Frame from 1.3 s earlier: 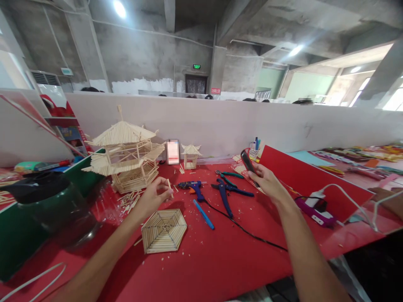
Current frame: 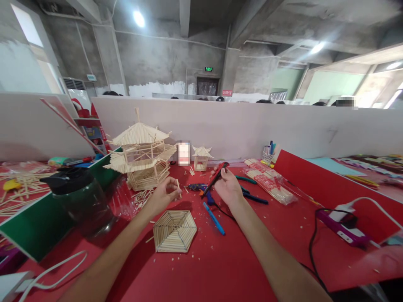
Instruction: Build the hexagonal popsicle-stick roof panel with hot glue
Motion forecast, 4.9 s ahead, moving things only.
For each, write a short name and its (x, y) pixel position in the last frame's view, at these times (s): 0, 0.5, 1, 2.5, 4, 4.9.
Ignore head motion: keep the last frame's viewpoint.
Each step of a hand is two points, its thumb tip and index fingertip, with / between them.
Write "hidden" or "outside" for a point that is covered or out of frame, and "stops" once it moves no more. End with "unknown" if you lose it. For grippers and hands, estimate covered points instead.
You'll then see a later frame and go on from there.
black and red utility knife: (214, 179) (212, 170) (194, 176) (196, 182) (190, 187) (192, 190)
right hand: (218, 166)/(220, 168) (221, 168)/(230, 167) (199, 184)/(200, 176) (198, 185)/(201, 183) (187, 190)/(190, 187) (190, 192)/(192, 190)

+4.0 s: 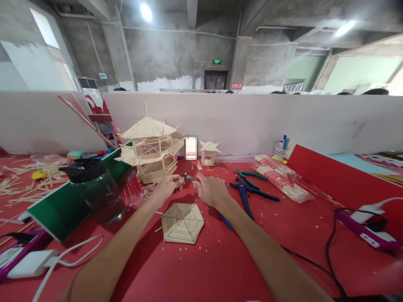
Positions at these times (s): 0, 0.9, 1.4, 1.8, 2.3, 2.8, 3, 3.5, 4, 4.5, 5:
black and red utility knife: (197, 180) (199, 183) (199, 181) (223, 171) (201, 181) (200, 181) (201, 180) (201, 180) (209, 174) (200, 181) (200, 179)
right hand: (194, 183)/(197, 180) (197, 185)/(199, 183) (197, 183)/(199, 181) (217, 172)/(220, 172) (199, 184)/(201, 184) (198, 182)/(201, 181) (200, 181)/(202, 180) (200, 181)/(203, 180) (211, 175)/(214, 175) (198, 184)/(201, 184) (198, 182)/(201, 180)

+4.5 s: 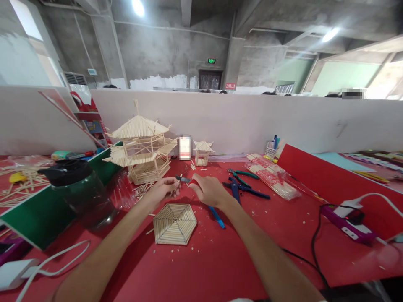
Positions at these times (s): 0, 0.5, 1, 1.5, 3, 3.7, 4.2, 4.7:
black and red utility knife: (193, 182) (193, 180) (195, 181) (200, 182) (221, 168) (195, 182) (202, 175) (193, 183)
left hand: (184, 186)/(180, 188) (181, 183)/(180, 186) (181, 185)/(177, 189) (185, 188)/(181, 193) (178, 181)/(175, 186) (183, 184)/(179, 189) stops
right hand: (191, 185)/(194, 184) (191, 183)/(194, 181) (194, 183)/(197, 182) (197, 184)/(199, 184) (218, 168)/(218, 168) (193, 184)/(195, 183) (204, 178)/(207, 177) (192, 186)/(195, 184)

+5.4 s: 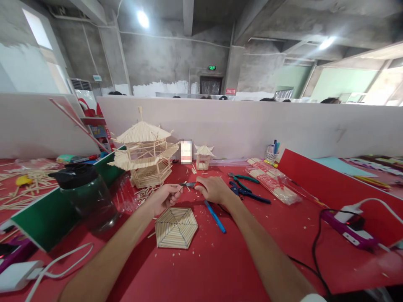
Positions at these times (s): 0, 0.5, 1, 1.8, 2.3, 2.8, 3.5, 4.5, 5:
black and red utility knife: (199, 185) (202, 185) (197, 185) (192, 187) (194, 187) (197, 185) (199, 185) (199, 187) (230, 169)
right hand: (197, 187)/(199, 186) (205, 183)/(207, 183) (196, 187)/(198, 186) (191, 190)/(194, 190) (193, 189)/(196, 190) (195, 186)/(198, 186) (197, 186)/(200, 185) (197, 190)/(200, 188) (230, 169)/(230, 169)

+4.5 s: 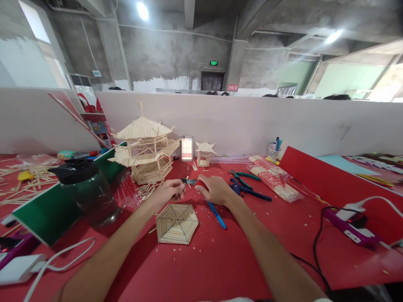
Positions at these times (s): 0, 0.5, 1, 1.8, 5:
black and red utility knife: (199, 183) (231, 165) (233, 166) (230, 164) (251, 166)
short wooden stick: (185, 182) (181, 177) (181, 182) (177, 188) (175, 187)
left hand: (189, 186)/(184, 191) (183, 183)/(181, 187) (184, 188)/(180, 191) (173, 194)/(175, 194) (177, 181)/(173, 181)
right hand: (197, 186)/(200, 184) (230, 166)/(231, 166) (233, 170)/(231, 162) (230, 168)/(227, 165) (252, 172)/(246, 163)

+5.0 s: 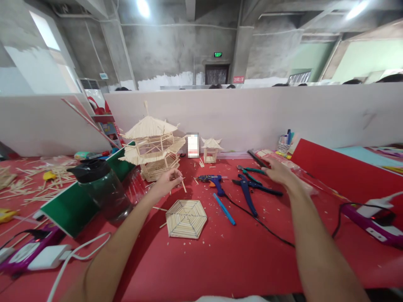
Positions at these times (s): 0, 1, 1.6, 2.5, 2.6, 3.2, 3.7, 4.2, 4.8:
hexagonal wooden stick roof panel: (186, 219) (186, 219) (186, 219) (185, 227) (185, 226) (192, 193) stops
black and red utility knife: (259, 161) (252, 174) (262, 177) stops
short wooden stick: (183, 185) (189, 191) (192, 191) (188, 204) (186, 202) (195, 178) stops
left hand: (184, 178)/(180, 178) (188, 191)/(186, 191) (187, 194)/(184, 194) (183, 224)/(174, 212) (183, 220)/(178, 207) (190, 180)/(195, 178) (189, 178)/(191, 177) (189, 179)/(191, 179) (189, 179)/(188, 180)
right hand: (260, 167)/(254, 158) (252, 168)/(247, 163) (202, 191)/(197, 194) (196, 205)/(196, 206) (195, 203)/(195, 203) (203, 179)/(201, 181) (203, 180)/(198, 176) (202, 179)/(199, 180) (203, 175)/(201, 176)

